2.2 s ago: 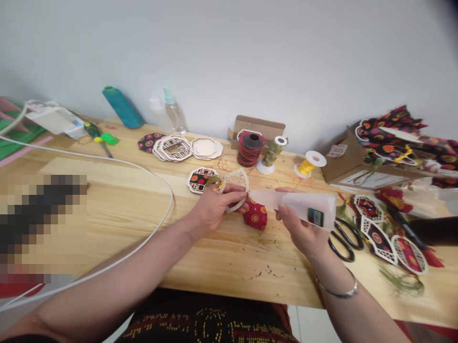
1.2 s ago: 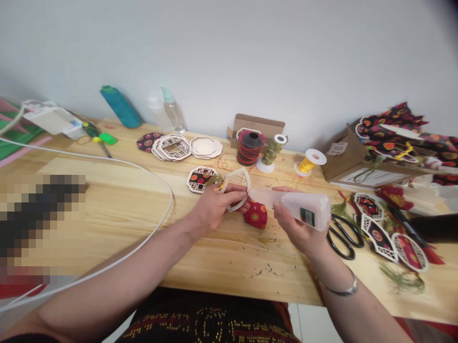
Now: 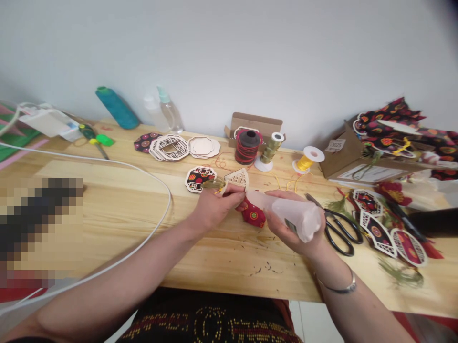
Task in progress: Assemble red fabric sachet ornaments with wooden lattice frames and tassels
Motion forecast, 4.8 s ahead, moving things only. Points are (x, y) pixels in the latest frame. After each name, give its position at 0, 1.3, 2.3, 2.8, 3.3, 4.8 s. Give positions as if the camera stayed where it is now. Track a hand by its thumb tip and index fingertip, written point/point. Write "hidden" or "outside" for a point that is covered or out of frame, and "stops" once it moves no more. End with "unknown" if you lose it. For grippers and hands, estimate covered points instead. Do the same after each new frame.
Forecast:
translucent plastic glue bottle: (288, 212) (291, 203) (305, 183) (288, 200) (278, 202) (279, 202)
right hand: (265, 212)/(267, 199) (270, 204)/(270, 191) (296, 179)/(288, 182) (289, 194)/(269, 179) (274, 198)/(263, 195) (274, 199)/(265, 195)

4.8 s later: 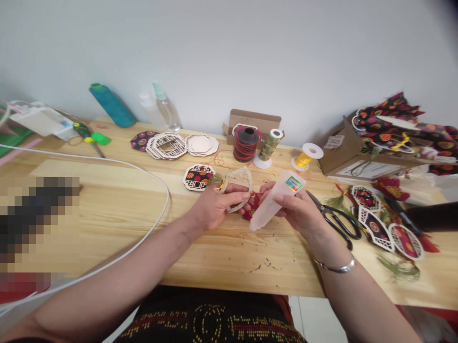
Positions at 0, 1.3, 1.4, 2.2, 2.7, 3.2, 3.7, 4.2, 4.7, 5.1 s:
translucent plastic glue bottle: (278, 199) (298, 201) (297, 201) (285, 216) (284, 217) (303, 189) (294, 196) (299, 194) stops
fan-shaped wooden lattice frame with tassel: (238, 188) (234, 186) (234, 186) (234, 186) (233, 185) (235, 186) (235, 188) (242, 197) stops
left hand: (251, 195)/(250, 194) (249, 193)/(246, 192) (249, 193)/(246, 191) (249, 193)/(246, 191) (248, 191)/(245, 191) (250, 193)/(247, 192) (250, 195)/(248, 194) (253, 206)/(252, 204) stops
right hand: (272, 196)/(264, 193) (275, 202)/(276, 191) (275, 201)/(275, 190) (263, 213)/(262, 197) (262, 213)/(261, 198) (286, 187)/(284, 179) (272, 198)/(274, 186) (277, 194)/(279, 182) stops

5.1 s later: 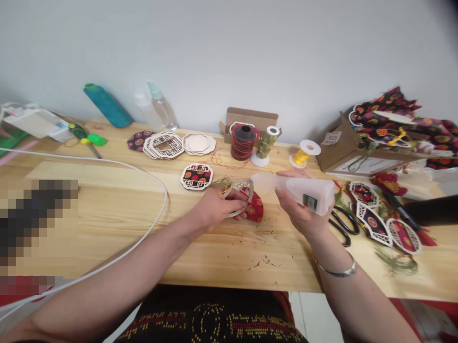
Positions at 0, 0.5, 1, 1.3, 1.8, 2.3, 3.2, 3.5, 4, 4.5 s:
translucent plastic glue bottle: (297, 191) (294, 191) (297, 187) (303, 184) (274, 214) (270, 220) (299, 195) (291, 202) (294, 198) (356, 153)
fan-shaped wooden lattice frame with tassel: (239, 195) (239, 195) (239, 195) (235, 191) (228, 182) (229, 182) (229, 183) (230, 185) (234, 189) (239, 196)
left hand: (249, 204)/(247, 202) (248, 204)/(247, 202) (249, 204)/(248, 202) (248, 198)/(245, 196) (244, 189)/(240, 186) (245, 191)/(241, 189) (245, 191)/(240, 188) (245, 190)/(241, 188) (248, 196)/(245, 192) (250, 205)/(249, 201)
right hand: (275, 190)/(278, 179) (274, 190)/(276, 179) (276, 189)/(279, 177) (284, 183)/(284, 175) (254, 219)/(252, 202) (249, 222)/(246, 206) (283, 198)/(275, 189) (268, 202)/(269, 191) (271, 197)/(274, 182) (317, 168)/(361, 129)

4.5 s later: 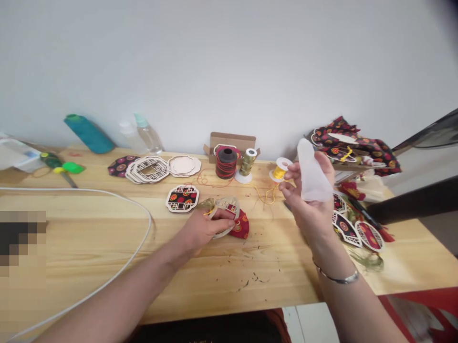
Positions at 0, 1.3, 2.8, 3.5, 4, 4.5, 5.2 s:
translucent plastic glue bottle: (311, 173) (266, 166) stops
fan-shaped wooden lattice frame with tassel: (225, 215) (213, 201) (215, 201) (235, 218) (234, 215) (241, 212) (229, 232)
left hand: (236, 224)/(235, 219) (229, 206)/(225, 203) (228, 205)/(227, 204) (227, 216)/(235, 209) (227, 215)/(233, 198) (230, 227)/(227, 200) (214, 271)/(211, 284)
right hand: (287, 186)/(314, 154) (259, 187)/(260, 178) (249, 199)/(248, 200) (247, 211)/(254, 224) (248, 210)/(255, 222) (261, 209)/(268, 222) (244, 225)/(252, 238)

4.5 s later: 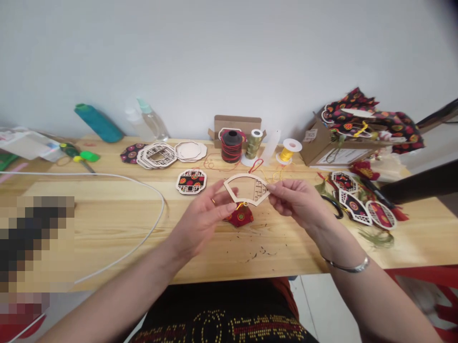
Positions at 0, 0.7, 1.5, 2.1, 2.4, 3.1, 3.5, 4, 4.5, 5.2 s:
fan-shaped wooden lattice frame with tassel: (246, 189) (235, 209) (236, 211) (236, 211) (236, 211) (237, 216) stops
left hand: (237, 203)/(233, 179) (223, 243)/(221, 254) (227, 218)/(226, 199) (226, 239)/(225, 242) (219, 237)/(218, 237) (229, 232)/(228, 203) (210, 214)/(213, 198) (228, 230)/(224, 201) (229, 228)/(227, 201) (229, 228)/(229, 201)
right hand: (266, 186)/(273, 198) (250, 204)/(258, 215) (249, 207)/(255, 218) (249, 208)/(256, 219) (250, 208)/(257, 220) (250, 209)/(254, 218) (261, 207)/(260, 200) (248, 227)/(249, 203) stops

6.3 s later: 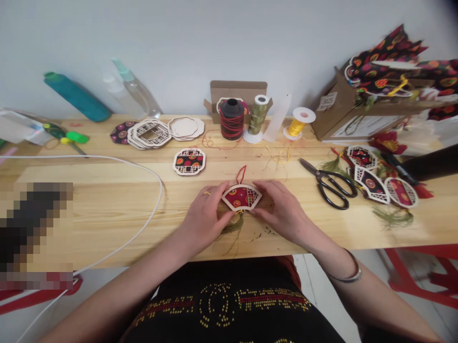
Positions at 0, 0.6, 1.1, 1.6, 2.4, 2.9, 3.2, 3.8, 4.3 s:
left hand: (230, 208)/(232, 182) (232, 209)/(233, 179) (232, 208)/(235, 187) (234, 209)/(234, 188) (236, 209)/(241, 187) (237, 208)/(242, 188) (239, 209)/(242, 187) (237, 208)/(243, 188) (238, 207)/(240, 184)
right hand: (253, 207)/(250, 185) (254, 207)/(247, 186) (253, 206)/(247, 186) (253, 209)/(247, 187) (253, 208)/(246, 188) (253, 208)/(245, 188) (253, 208)/(246, 189) (253, 210)/(254, 187) (251, 209)/(262, 198)

